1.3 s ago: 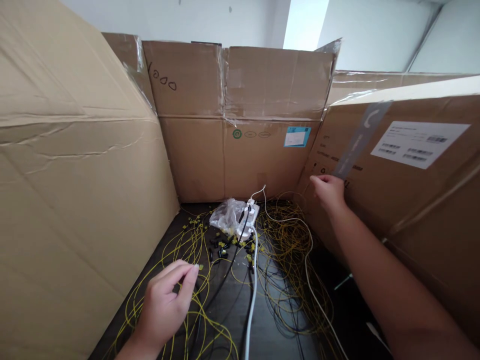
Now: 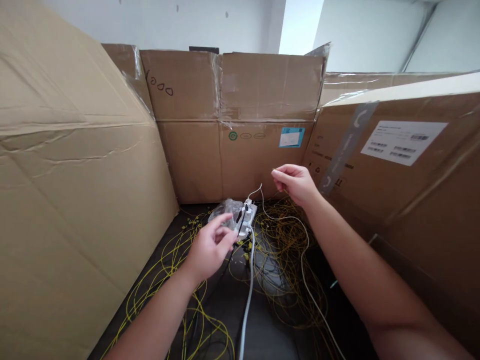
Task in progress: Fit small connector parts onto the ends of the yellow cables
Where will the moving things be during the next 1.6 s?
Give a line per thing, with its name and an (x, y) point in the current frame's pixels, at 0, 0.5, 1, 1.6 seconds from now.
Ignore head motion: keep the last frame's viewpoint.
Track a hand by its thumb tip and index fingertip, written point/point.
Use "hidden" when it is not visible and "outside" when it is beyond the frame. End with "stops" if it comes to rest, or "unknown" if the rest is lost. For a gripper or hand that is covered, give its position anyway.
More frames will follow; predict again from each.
thin yellow cable: (285, 207) (271, 225) (269, 205) (266, 206)
left hand: (238, 233)/(235, 217) (265, 203)/(269, 205) (259, 190)/(262, 197) (257, 186)/(261, 194)
right hand: (274, 173)/(274, 176) (251, 197)/(249, 197) (267, 205)/(269, 183) (275, 211)/(271, 200)

